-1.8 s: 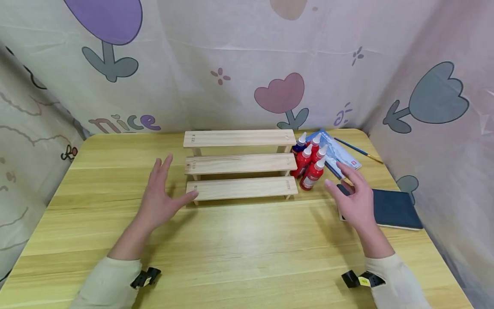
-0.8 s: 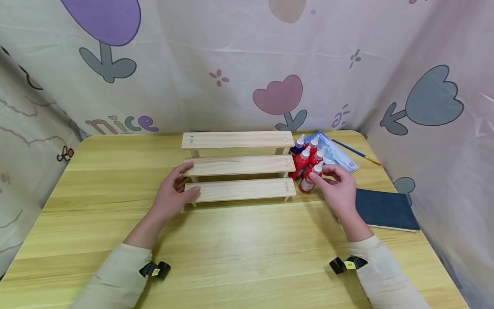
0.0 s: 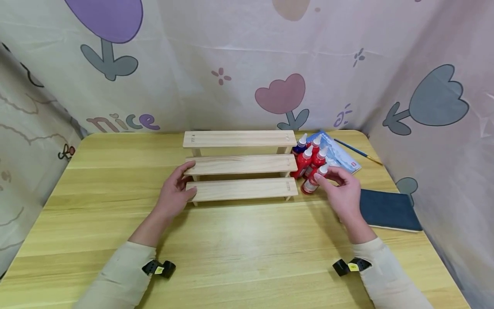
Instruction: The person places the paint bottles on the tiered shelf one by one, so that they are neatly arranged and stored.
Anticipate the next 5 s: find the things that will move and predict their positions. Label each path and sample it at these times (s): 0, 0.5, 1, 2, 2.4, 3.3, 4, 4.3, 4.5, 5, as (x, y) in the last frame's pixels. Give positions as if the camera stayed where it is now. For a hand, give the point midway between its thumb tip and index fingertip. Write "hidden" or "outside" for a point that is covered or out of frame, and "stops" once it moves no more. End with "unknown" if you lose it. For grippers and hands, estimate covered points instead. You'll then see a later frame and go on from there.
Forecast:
red paint bottle: (313, 181) (315, 179) (306, 169) (268, 126) (242, 116) (205, 116) (200, 122) stops
right hand: (317, 172) (323, 169) (316, 154) (270, 109) (239, 100) (193, 99) (186, 107) (186, 107) (188, 106) (206, 111)

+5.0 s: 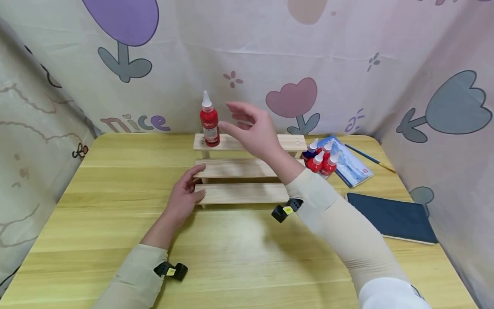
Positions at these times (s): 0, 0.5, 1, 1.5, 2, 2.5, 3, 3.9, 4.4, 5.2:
red paint bottle: (328, 167) (328, 167) (328, 167) (328, 167) (328, 167) (324, 171) (324, 172) (328, 173) (342, 173) (353, 152)
right hand: (217, 113) (245, 136) (278, 160) (320, 171) (342, 166) (333, 161) (330, 160) (334, 164) (349, 162) (368, 138)

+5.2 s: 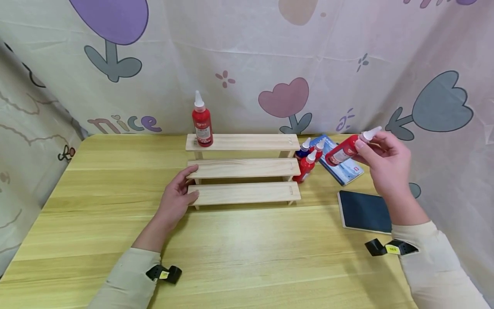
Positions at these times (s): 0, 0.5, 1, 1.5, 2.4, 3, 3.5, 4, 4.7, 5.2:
red paint bottle: (346, 150) (329, 134) (310, 124) (291, 122) (285, 125) stops
right hand: (359, 136) (341, 119) (316, 107) (292, 106) (286, 109) (305, 108) (322, 134) (317, 155) (308, 160) (309, 166)

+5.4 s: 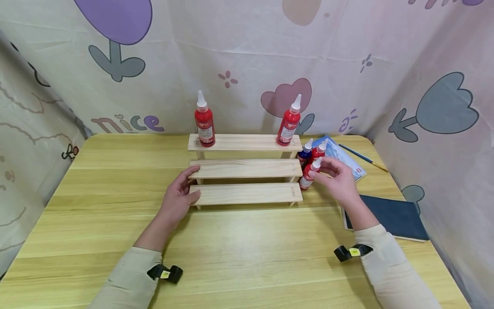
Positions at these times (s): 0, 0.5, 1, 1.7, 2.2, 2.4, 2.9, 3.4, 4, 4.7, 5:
red paint bottle: (310, 175) (310, 175) (318, 171) (311, 163) (288, 157) (280, 154) (255, 145) (228, 146) (210, 155) stops
right hand: (310, 168) (311, 169) (322, 162) (317, 150) (294, 144) (284, 140) (255, 131) (223, 132) (200, 142) stops

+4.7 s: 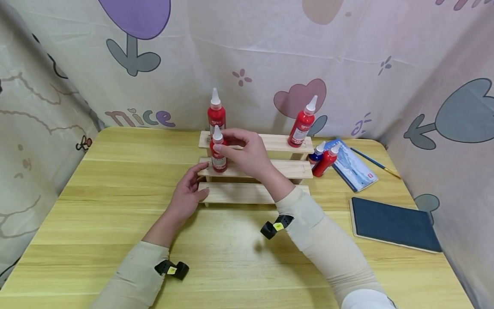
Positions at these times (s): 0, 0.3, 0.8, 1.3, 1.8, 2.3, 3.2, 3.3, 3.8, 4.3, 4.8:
right hand: (210, 140) (209, 140) (217, 146) (234, 168) (270, 181) (317, 178) (334, 154) (334, 153) (331, 153) (335, 158) (332, 160)

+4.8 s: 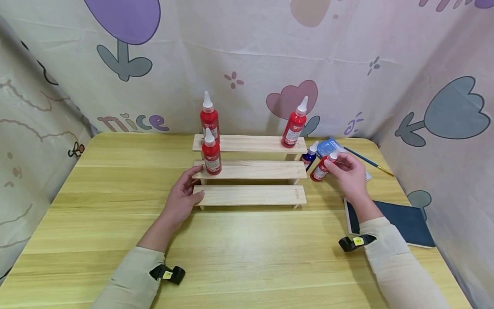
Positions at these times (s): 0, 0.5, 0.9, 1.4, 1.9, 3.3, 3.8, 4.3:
red paint bottle: (323, 168) (327, 168) (333, 163) (328, 158) (308, 156) (294, 157) stops
right hand: (326, 159) (332, 158) (340, 152) (335, 145) (312, 143) (296, 146) (307, 142) (323, 137)

